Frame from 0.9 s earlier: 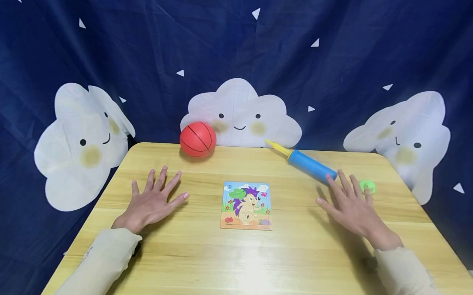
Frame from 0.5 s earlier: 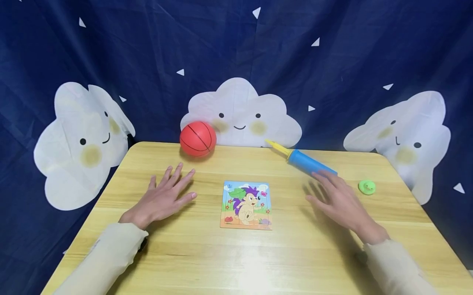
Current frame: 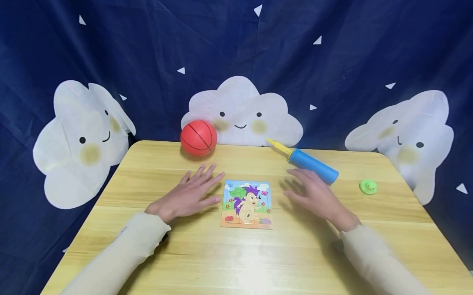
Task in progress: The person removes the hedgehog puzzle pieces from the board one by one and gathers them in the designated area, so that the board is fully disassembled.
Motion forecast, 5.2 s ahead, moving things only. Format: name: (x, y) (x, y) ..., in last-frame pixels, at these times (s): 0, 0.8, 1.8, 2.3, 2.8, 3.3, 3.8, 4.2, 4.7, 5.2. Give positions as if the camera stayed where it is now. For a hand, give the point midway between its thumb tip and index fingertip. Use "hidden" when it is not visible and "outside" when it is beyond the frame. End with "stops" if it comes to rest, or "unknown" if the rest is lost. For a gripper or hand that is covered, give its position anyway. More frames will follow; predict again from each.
puzzle piece with cloud and pink butterfly: (260, 190) (260, 190) (261, 189) (261, 188) (267, 186) (309, 196) (333, 202) (332, 202) (332, 202) hidden
left hand: (221, 187) (250, 212) unknown
right hand: (285, 182) (258, 193) (259, 194) (256, 192) (263, 185) (308, 192) (332, 201) (331, 202) (331, 199) (295, 186)

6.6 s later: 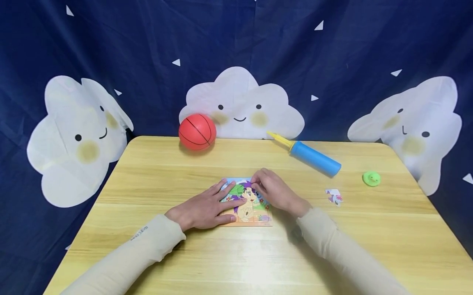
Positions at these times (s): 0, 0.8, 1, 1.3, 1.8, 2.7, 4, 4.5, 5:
puzzle piece with purple head spikes: (246, 187) (250, 182) (274, 178) (301, 188) (314, 197) stops
right hand: (251, 185) (259, 181) (281, 179) (310, 189) (322, 198) (322, 197) (240, 191) stops

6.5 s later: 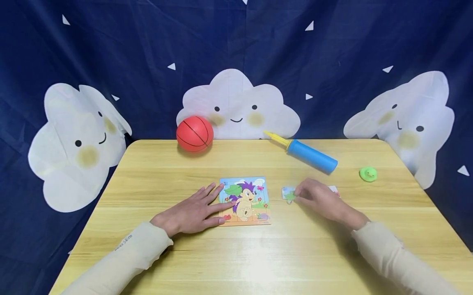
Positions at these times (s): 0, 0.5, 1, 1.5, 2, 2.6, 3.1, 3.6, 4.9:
puzzle piece with hedgehog nose and flower: (256, 200) (256, 200) (256, 200) (256, 200) (256, 200) (256, 200) (255, 198) (255, 196) (339, 214)
right hand: (296, 198) (294, 199) (294, 199) (294, 200) (274, 197) (257, 199) (257, 199) (258, 194) (345, 212)

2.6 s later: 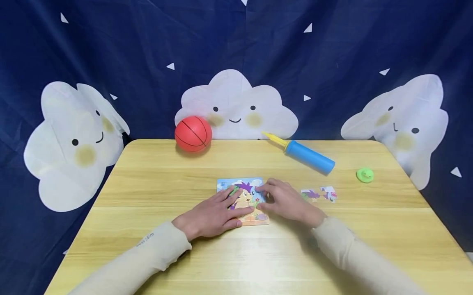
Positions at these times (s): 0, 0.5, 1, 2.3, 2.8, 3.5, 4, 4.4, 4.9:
puzzle piece with hedgehog nose and flower: (253, 200) (254, 198) (254, 196) (336, 214) stops
right hand: (256, 200) (255, 199) (257, 194) (342, 213) (340, 211) (309, 195) (247, 193) (238, 199) (240, 200)

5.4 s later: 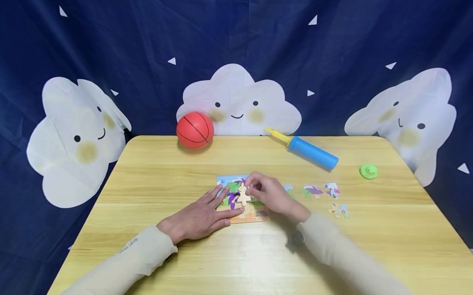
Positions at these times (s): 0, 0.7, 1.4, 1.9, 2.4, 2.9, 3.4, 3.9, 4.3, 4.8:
puzzle piece with beige hedgehog body: (243, 194) (304, 198) (320, 213) (319, 213) (319, 211) stops
puzzle piece with purple back spikes and flower: (230, 198) (230, 198) (230, 198) (230, 198) (230, 198) (230, 198) (230, 198) (228, 198) (228, 196) (274, 196)
right hand: (245, 190) (308, 193) (322, 211) (321, 209) (307, 200) (252, 191) (228, 199) (228, 198) (230, 194) (277, 195)

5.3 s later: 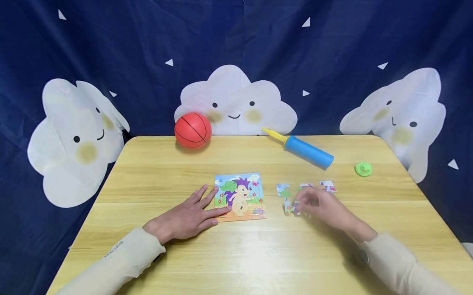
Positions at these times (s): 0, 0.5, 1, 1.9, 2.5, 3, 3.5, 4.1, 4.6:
puzzle piece with orange ground and grass: (254, 208) (254, 208) (254, 208) (254, 208) (254, 208) (254, 204) (317, 206) (345, 230) (345, 230)
right hand: (296, 207) (292, 208) (291, 209) (265, 201) (255, 208) (257, 204) (322, 204) (351, 228) (348, 228)

